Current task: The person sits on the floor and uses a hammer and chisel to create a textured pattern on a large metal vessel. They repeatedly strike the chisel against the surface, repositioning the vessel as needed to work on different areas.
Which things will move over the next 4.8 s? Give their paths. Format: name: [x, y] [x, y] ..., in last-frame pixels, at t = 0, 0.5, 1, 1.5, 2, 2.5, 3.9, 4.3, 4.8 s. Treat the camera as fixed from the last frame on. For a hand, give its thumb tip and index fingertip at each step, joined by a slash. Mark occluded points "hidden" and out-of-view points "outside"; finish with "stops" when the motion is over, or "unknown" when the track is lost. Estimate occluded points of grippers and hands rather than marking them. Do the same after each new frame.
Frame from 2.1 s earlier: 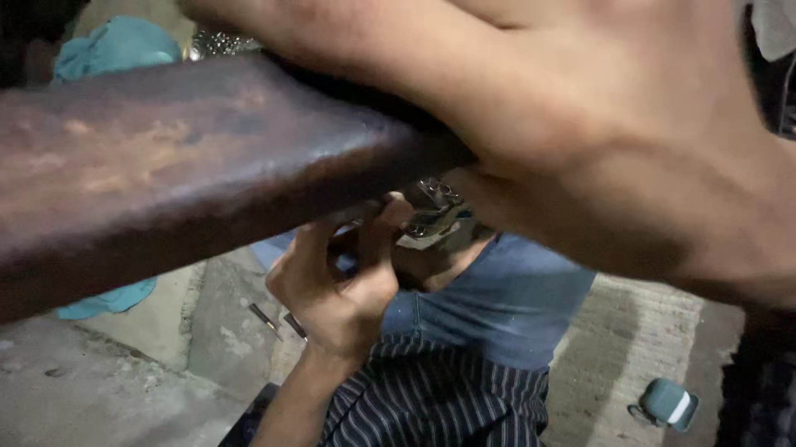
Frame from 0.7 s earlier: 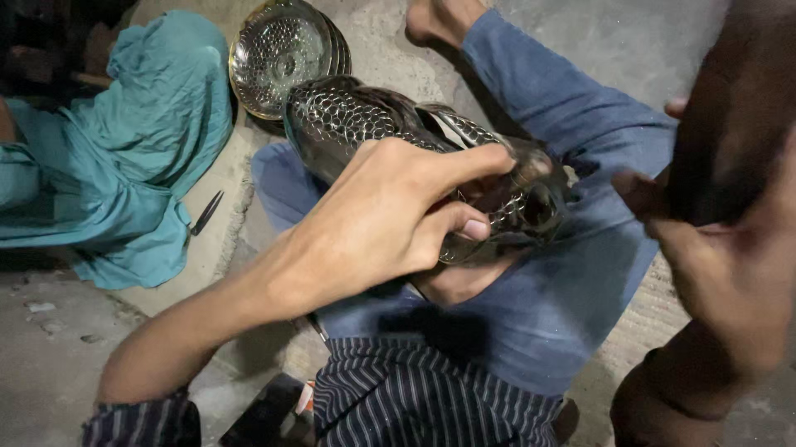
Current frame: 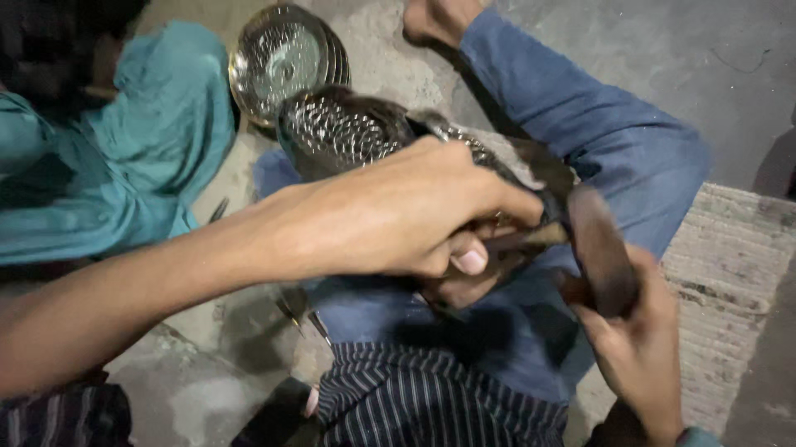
flat wooden mallet stick: [602, 252] [598, 260] [673, 268] [660, 261] [739, 198] [690, 136] [755, 70] [772, 93] [716, 191]
metal chisel punch: [522, 240] [541, 236] [550, 245] [553, 247] [544, 197] [430, 193] [490, 184] [515, 177] [532, 197]
left hand: [473, 255]/[502, 221] [482, 251]/[502, 246] [490, 244]/[570, 230] [517, 255]/[603, 239] [507, 223]/[563, 181] [422, 221]/[430, 173] [447, 217]/[470, 159] [478, 213]/[520, 157] [473, 223]/[512, 196]
right hand: [582, 287]/[627, 247] [543, 288]/[591, 250] [571, 276]/[641, 249] [573, 280]/[661, 237] [625, 218]/[732, 136] [604, 225]/[664, 158] [630, 173]/[600, 67] [656, 203]/[654, 87] [601, 238]/[628, 201]

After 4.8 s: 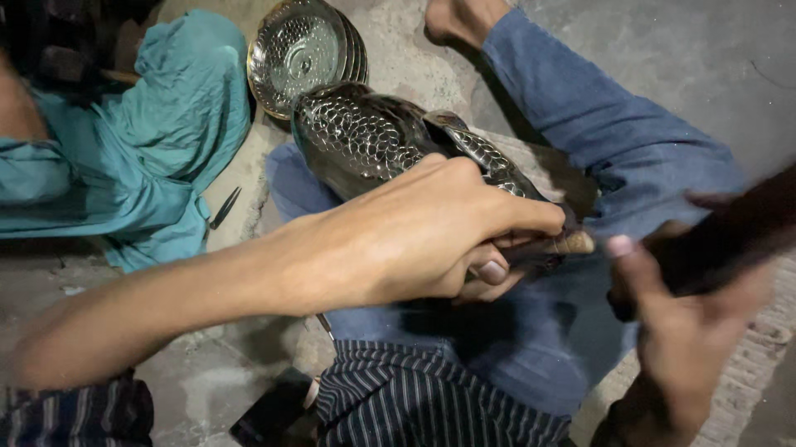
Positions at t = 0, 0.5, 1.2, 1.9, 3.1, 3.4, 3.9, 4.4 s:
flat wooden mallet stick: [728, 242] [629, 273] [648, 314] [698, 304] [680, 208] [688, 201] [428, 299] [670, 210]
metal chisel punch: [545, 247] [555, 277] [560, 278] [561, 290] [434, 263] [435, 280] [448, 264] [461, 247]
left hand: [486, 266]/[526, 244] [480, 274]/[554, 261] [509, 280]/[586, 263] [510, 291]/[600, 289] [434, 273]/[444, 240] [481, 299]/[442, 271] [427, 290]/[421, 265] [437, 276]/[446, 246]
right hand: [611, 276]/[640, 242] [573, 297]/[644, 256] [548, 324]/[573, 306] [586, 305]/[627, 292] [595, 268]/[654, 221] [587, 244]/[653, 185] [523, 286]/[490, 242] [574, 226]/[513, 161]

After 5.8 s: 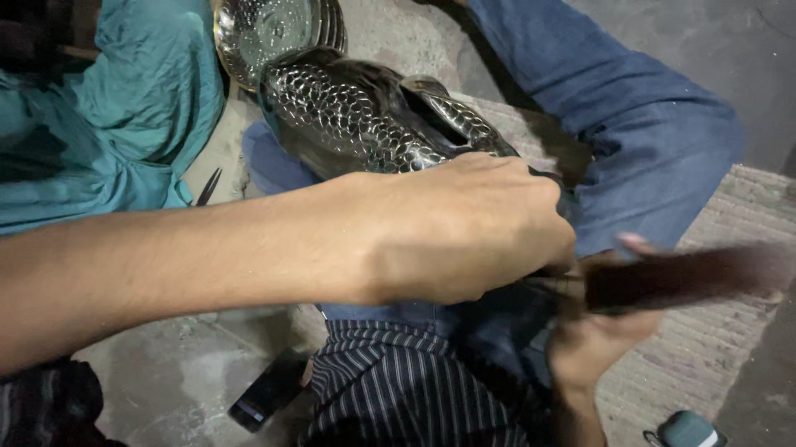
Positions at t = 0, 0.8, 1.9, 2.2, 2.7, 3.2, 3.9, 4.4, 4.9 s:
flat wooden mallet stick: [684, 278] [675, 282] [665, 270] [707, 209] [661, 171] [706, 125] [544, 162] [771, 172] [639, 213]
metal chisel punch: [553, 286] [562, 286] [571, 268] [560, 227] [458, 228] [437, 226] [490, 218] [531, 213] [546, 231]
left hand: [511, 258]/[521, 262] [544, 273]/[552, 277] [553, 246]/[620, 245] [476, 254]/[572, 204] [463, 264]/[449, 205] [455, 252]/[423, 215] [469, 271]/[463, 217] [484, 259]/[522, 208] [482, 250]/[571, 211]
right hand: [566, 286]/[621, 251] [549, 286]/[593, 261] [574, 274]/[624, 249] [622, 252]/[674, 196] [584, 232]/[641, 189] [604, 222]/[647, 120] [610, 236]/[586, 116] [638, 184]/[684, 77] [616, 254]/[650, 186]

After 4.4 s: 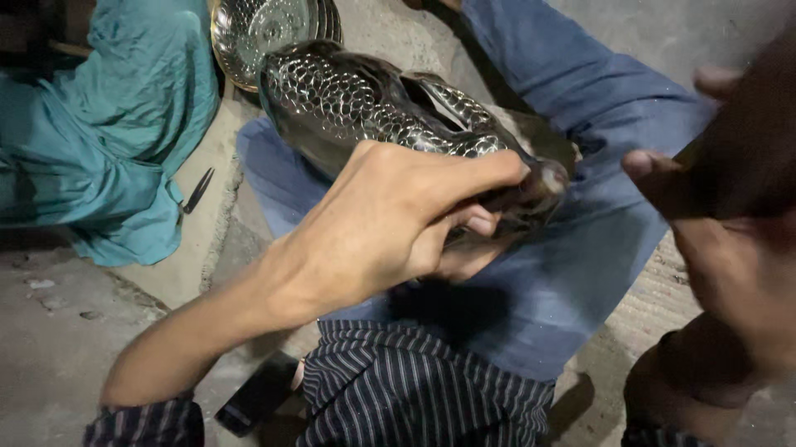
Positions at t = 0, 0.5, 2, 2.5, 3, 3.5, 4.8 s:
flat wooden mallet stick: [746, 143] [627, 196] [597, 285] [685, 333] [702, 300] [646, 255] [724, 189]
metal chisel punch: [529, 185] [542, 206] [538, 276] [584, 259] [579, 261] [598, 268] [424, 220]
left hand: [484, 233]/[520, 180] [482, 226]/[566, 187] [505, 275]/[533, 284] [523, 260]/[591, 244] [538, 242]/[586, 247] [622, 262]/[599, 256] [450, 221]/[430, 211]
right hand: [627, 161]/[665, 59] [606, 238]/[637, 170] [544, 276]/[590, 277] [572, 293]/[612, 291] [600, 282]/[692, 262] [566, 271]/[661, 227] [591, 226]/[651, 170]

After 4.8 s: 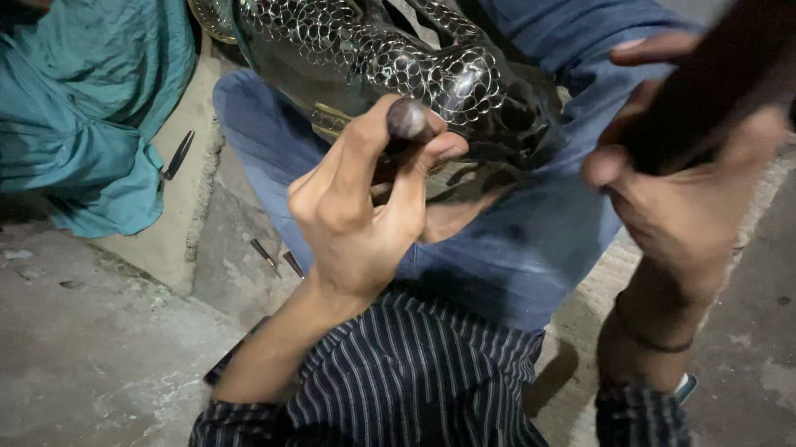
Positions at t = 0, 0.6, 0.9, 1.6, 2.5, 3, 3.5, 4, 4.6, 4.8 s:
flat wooden mallet stick: [709, 87] [370, 173] [448, 82] [639, 113] [681, 192] [664, 194] [645, 187] [655, 202] [623, 196] [619, 211]
metal chisel punch: [404, 125] [406, 151] [407, 161] [524, 124] [542, 117] [558, 124] [558, 145] [574, 154] [563, 188] [562, 188]
left hand: [432, 131]/[409, 109] [424, 195]/[403, 163] [439, 168]/[423, 140] [487, 151]/[547, 98] [489, 152]/[570, 95] [488, 148]/[575, 93] [484, 159]/[580, 113] [494, 143]/[591, 113] [513, 162]/[550, 159] [515, 176]/[542, 159]
right hand: [576, 144]/[637, 75] [547, 148]/[587, 89] [609, 124]/[651, 63] [635, 150]/[683, 89] [605, 186]/[658, 154] [613, 201]/[660, 159] [633, 195]/[631, 210] [625, 198]/[655, 184] [534, 218]/[602, 185] [532, 234]/[594, 197]

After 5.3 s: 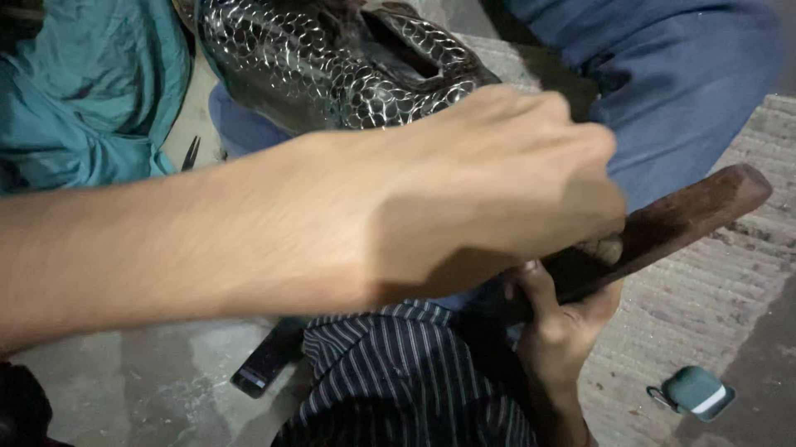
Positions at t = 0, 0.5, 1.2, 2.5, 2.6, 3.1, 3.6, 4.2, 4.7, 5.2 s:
flat wooden mallet stick: [665, 230] [673, 263] [698, 231] [731, 123] [759, 122] [538, 106] [465, 147] [635, 105] outside [659, 214]
metal chisel punch: [597, 251] [598, 244] [611, 218] [429, 209] [427, 211] [433, 202] [448, 200] [465, 198] [549, 194] [577, 204]
left hand: [540, 240]/[615, 210] [567, 237]/[563, 227] [533, 213]/[594, 190] [470, 225]/[424, 192] [468, 226]/[421, 190] [419, 230]/[419, 190] [407, 231]/[416, 207] [441, 224]/[469, 185] [501, 220]/[515, 190] [510, 235]/[574, 190]
right hand: [524, 257]/[551, 243] [552, 264]/[616, 230] [590, 250]/[663, 202] [601, 186]/[669, 131] [607, 180]/[696, 118] [652, 157]/[691, 79] [647, 142]/[588, 64] [684, 175]/[645, 71] [694, 236]/[706, 131] [593, 227]/[703, 163]

